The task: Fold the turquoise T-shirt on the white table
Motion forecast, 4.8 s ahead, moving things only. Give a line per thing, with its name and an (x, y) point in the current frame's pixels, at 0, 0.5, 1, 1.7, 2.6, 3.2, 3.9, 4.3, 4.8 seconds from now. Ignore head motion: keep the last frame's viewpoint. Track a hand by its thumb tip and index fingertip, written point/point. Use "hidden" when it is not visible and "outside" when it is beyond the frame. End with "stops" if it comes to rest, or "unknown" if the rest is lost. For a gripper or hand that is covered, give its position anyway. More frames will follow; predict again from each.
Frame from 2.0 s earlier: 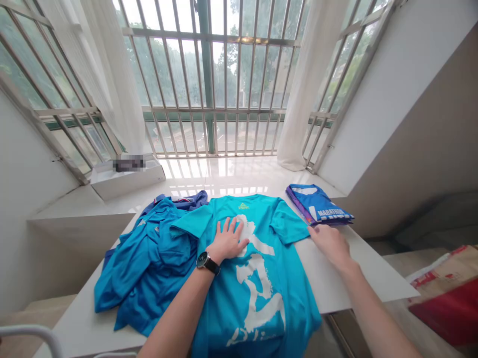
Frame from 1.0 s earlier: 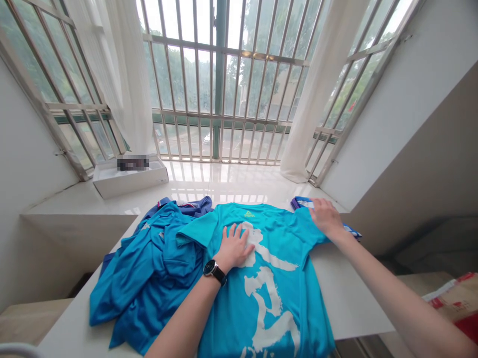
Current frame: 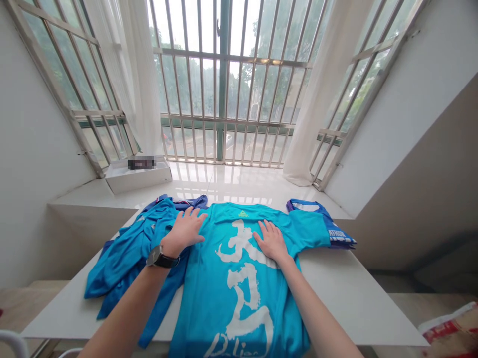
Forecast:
turquoise T-shirt with white lettering: (242, 278) (243, 279) (242, 278) (243, 276) (242, 283) (243, 274) (246, 268) (243, 268) (244, 272)
left hand: (201, 238)/(207, 217) (194, 209)/(191, 210) (176, 194)/(176, 196) (222, 217)/(224, 210) (263, 256)/(259, 244) (276, 230)/(274, 219) (273, 223)/(277, 224) (277, 234)/(280, 233) (265, 213)/(260, 208)
right hand: (255, 233)/(260, 222) (255, 233)/(260, 223) (255, 232)/(260, 223) (255, 232)/(259, 222) (316, 255)/(312, 249) (299, 243)/(309, 232) (264, 235)/(263, 239) (295, 223)/(286, 231) (283, 218)/(282, 215)

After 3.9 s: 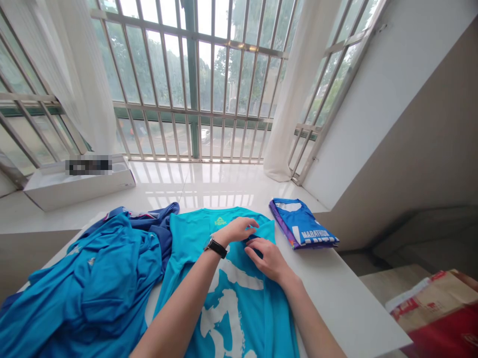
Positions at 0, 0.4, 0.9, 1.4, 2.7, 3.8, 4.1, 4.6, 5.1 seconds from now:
turquoise T-shirt with white lettering: (226, 292) (223, 293) (225, 293) (223, 291) (224, 294) (227, 293) (226, 295) (222, 303) (221, 302)
left hand: (255, 230)/(260, 230) (260, 242)/(263, 240) (246, 217)/(241, 212) (249, 225)/(251, 217) (234, 224)/(238, 216) (237, 224)/(230, 213) (239, 222)/(233, 209) (262, 240)/(260, 226) (262, 264)/(271, 245)
right hand: (247, 248)/(245, 252) (280, 230)/(270, 240) (266, 222)/(265, 219) (266, 220)/(265, 213) (261, 215)/(263, 210) (244, 224)/(248, 214) (258, 240)/(261, 227) outside (281, 346)/(283, 331)

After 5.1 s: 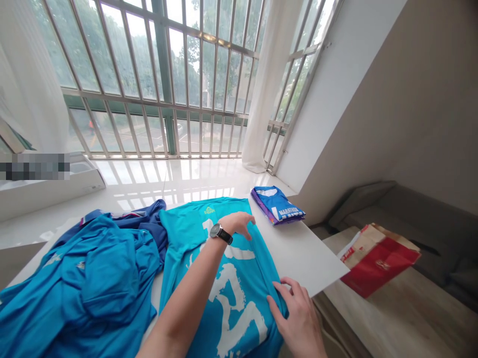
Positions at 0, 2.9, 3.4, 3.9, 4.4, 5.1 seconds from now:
turquoise T-shirt with white lettering: (220, 277) (222, 278) (223, 274) (225, 269) (228, 266) (233, 270)
left hand: (251, 240)/(256, 225) (244, 220)/(249, 210) (246, 222)/(245, 211) (227, 203)/(231, 201) (233, 206)/(234, 208) (203, 229)/(199, 218)

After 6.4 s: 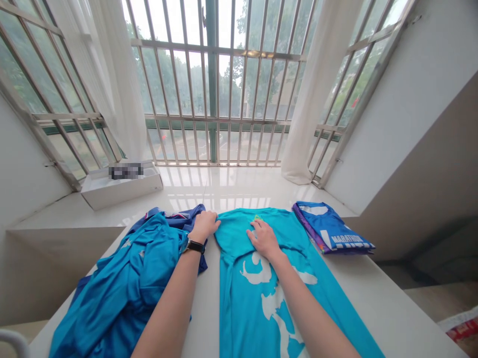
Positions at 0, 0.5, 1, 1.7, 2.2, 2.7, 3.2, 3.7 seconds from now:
left hand: (219, 221)/(217, 220) (218, 219)/(217, 218) (237, 223)/(235, 216) (235, 217)/(237, 215) (218, 217)/(217, 217) (219, 218)/(219, 217) (232, 218)/(232, 214) (255, 235)/(253, 222)
right hand: (248, 230)/(250, 223) (242, 231)/(245, 224) (242, 232)/(244, 227) (243, 226)/(242, 223) (248, 224)/(246, 222) (250, 227)/(249, 222) (256, 223)/(253, 219) (262, 226)/(267, 216)

